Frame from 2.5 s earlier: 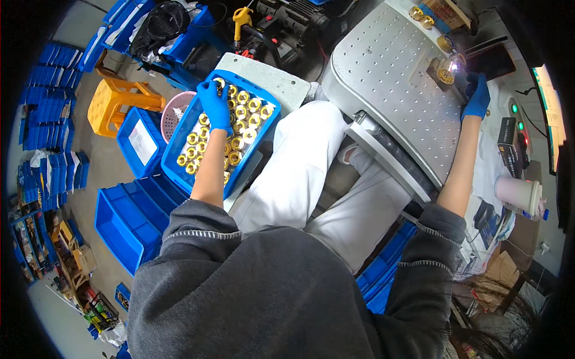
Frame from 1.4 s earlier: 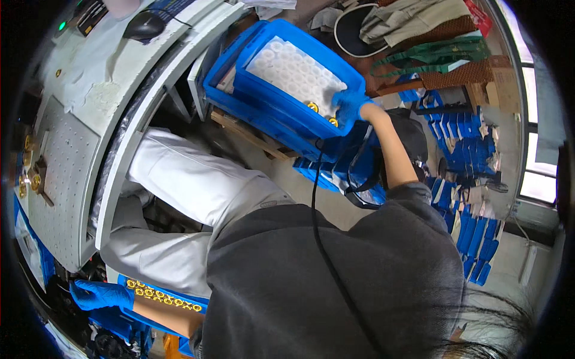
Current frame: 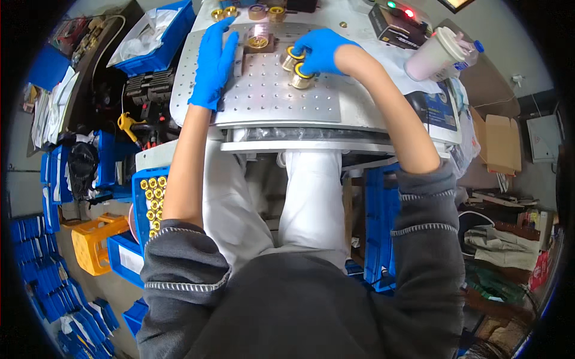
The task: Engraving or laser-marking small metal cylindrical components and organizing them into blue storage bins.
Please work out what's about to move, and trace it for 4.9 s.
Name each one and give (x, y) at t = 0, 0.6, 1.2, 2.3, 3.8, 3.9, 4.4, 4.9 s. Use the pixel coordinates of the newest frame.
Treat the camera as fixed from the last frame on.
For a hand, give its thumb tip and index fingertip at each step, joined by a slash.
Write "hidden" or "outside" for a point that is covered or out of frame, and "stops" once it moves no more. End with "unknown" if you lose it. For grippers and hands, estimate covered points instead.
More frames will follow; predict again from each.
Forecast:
brass cylindrical fitting: (259, 38) (257, 39) (194, 33) (139, 221) hidden hidden hidden hidden
brass cylindrical fitting: (301, 79) (286, 74) (254, 36) stops
brass cylindrical fitting: (292, 59) (280, 60) (280, 60) (280, 60) (279, 59) (283, 56) (285, 24) (286, 20)
left hand: (237, 38)/(229, 20) (255, 45)/(251, 27) (216, 34)/(194, 31) (141, 221)/(139, 222) (221, 39)/(210, 31) (220, 39)/(208, 33) (225, 41)/(216, 34) (227, 42)/(219, 35)
right hand: (306, 72)/(301, 56) (292, 83)/(295, 71) (257, 21)/(254, 25) outside/(284, 6) (269, 48)/(279, 53) (273, 46)/(284, 50) (289, 12)/(282, 18) (289, 11)/(283, 14)

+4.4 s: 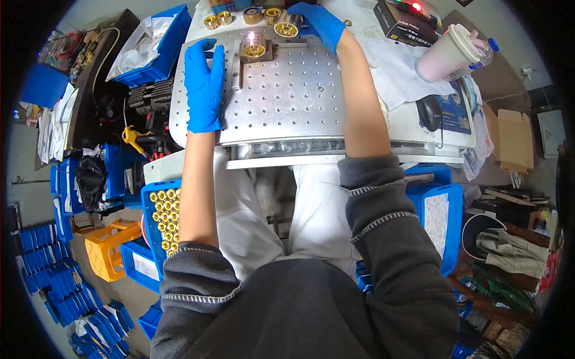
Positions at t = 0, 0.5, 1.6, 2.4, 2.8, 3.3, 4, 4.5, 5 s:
brass cylindrical fitting: (254, 45) (254, 45) (238, 43) (144, 244) (157, 242) stops
brass cylindrical fitting: (287, 26) (288, 21) (270, 25) (267, 39) (255, 44) stops
left hand: (223, 50)/(214, 42) (226, 50)/(217, 43) (235, 53)/(224, 38) (145, 249)/(144, 247) (162, 239)/(156, 240) (163, 235)/(158, 236) (176, 233)/(167, 236) (177, 232)/(173, 235) (169, 229)/(159, 231)
right hand: (291, 12)/(284, 19) (291, 10)/(285, 14) (268, 11)/(264, 20) (262, 25)/(262, 24) outside/(285, 3) outside outside outside outside/(294, 0)

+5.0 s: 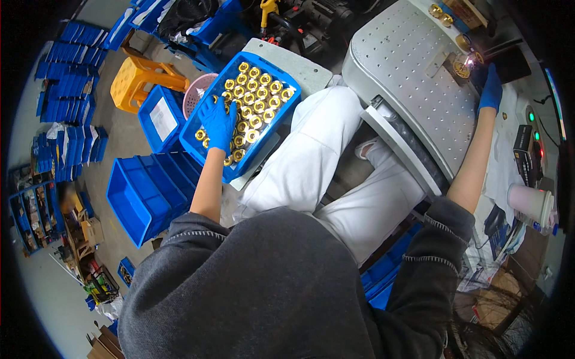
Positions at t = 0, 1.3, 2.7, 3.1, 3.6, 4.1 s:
brass cylindrical fitting: (464, 66) (464, 66) (204, 119) (205, 123) hidden hidden
left hand: (234, 104)/(222, 97) (455, 75)/(463, 38) (210, 124)/(203, 120) (216, 132)/(208, 127) (215, 129)/(211, 127) (267, 87)/(265, 75)
right hand: (493, 64)/(489, 64) (497, 76)/(483, 74) (498, 78)/(487, 71) (497, 79)/(485, 73) (485, 74)/(484, 71) (486, 190)/(500, 195)

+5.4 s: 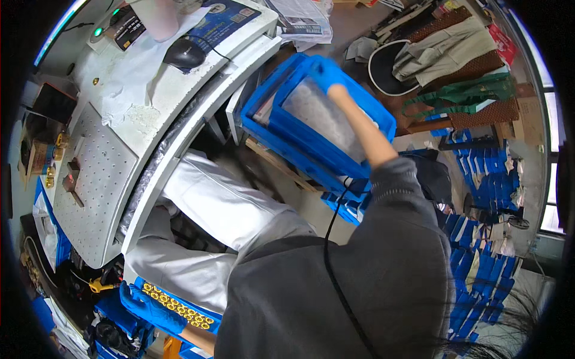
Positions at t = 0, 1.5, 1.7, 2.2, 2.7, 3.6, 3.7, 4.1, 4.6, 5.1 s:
white liner sheet: (322, 117) (166, 311) (162, 304) (175, 301) (173, 308) stops
brass cylindrical fitting: hidden hidden hidden hidden hidden hidden hidden hidden (277, 64) (88, 175)
brass cylindrical fitting: hidden hidden hidden hidden hidden hidden hidden hidden (271, 82) (99, 184)
left hand: (131, 289)/(123, 284) (189, 331)/(183, 332) (189, 318)/(181, 317) (205, 310)/(186, 318) (193, 303)/(176, 314) (71, 225)/(56, 226) (68, 197)/(50, 198) (61, 206)/(50, 210) (61, 200)/(50, 201) (60, 201)/(52, 201)
right hand: (304, 71)/(311, 68) (203, 309)/(204, 310) (201, 306)/(202, 309) (170, 276)/(160, 279) (203, 192)/(192, 189) (312, 94)/(307, 94) (304, 99)/(306, 95) (303, 99)/(310, 96) (280, 80)/(281, 61) (103, 171)/(94, 160)

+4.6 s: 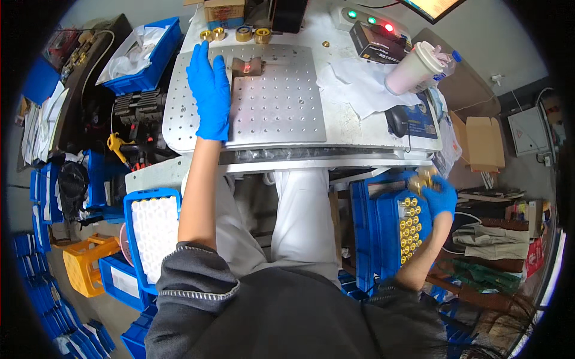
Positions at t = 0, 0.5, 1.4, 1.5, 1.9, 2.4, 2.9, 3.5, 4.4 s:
brass cylindrical fitting: (426, 177) (268, 85) (284, 91) stops
brass cylindrical fitting: (416, 184) (272, 104) stops
left hand: (219, 61)/(205, 44) (217, 60)/(203, 47) (213, 66)/(206, 52) (211, 66)/(205, 52) (208, 66)/(205, 54) (209, 67)/(208, 53) (207, 66)/(201, 49) outside (106, 87)/(93, 70)
right hand: (419, 187)/(427, 177) (276, 100)/(272, 81) (229, 43)/(238, 41) (228, 44)/(238, 42) (222, 47)/(237, 54) (287, 23)/(290, 32) (288, 30)/(294, 32) (287, 28)/(292, 32) (283, 29)/(288, 33)

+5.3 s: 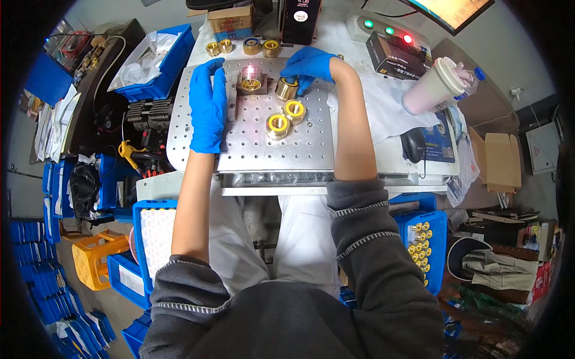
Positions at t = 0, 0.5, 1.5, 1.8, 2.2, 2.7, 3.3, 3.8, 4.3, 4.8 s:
brass cylindrical fitting: (251, 80) (251, 80) (205, 80) (207, 80) (208, 80) (202, 77) (215, 81) (206, 77) (208, 78) (208, 82)
brass cylindrical fitting: (287, 88) (294, 85) (249, 78) stops
brass cylindrical fitting: (294, 111) (294, 111) (294, 111) (294, 111) (294, 111) (294, 111) (300, 113) (294, 93) (290, 51) (275, 49)
left hand: (223, 72)/(222, 63) (223, 75)/(222, 66) (218, 86)/(203, 77) (220, 80)/(204, 77) (220, 78)/(204, 78) (218, 74)/(204, 76) (227, 81)/(214, 80) (219, 76)/(206, 77) (220, 75)/(207, 73) (221, 85)/(203, 73)
right hand: (280, 74)/(289, 80) (284, 74)/(295, 75) (233, 64)/(247, 63) (230, 69)/(247, 69) (242, 61)/(261, 67) (279, 45)/(288, 52) (304, 87)/(307, 100) (293, 80)/(296, 88) (302, 42)/(290, 44) (285, 40)/(273, 40)

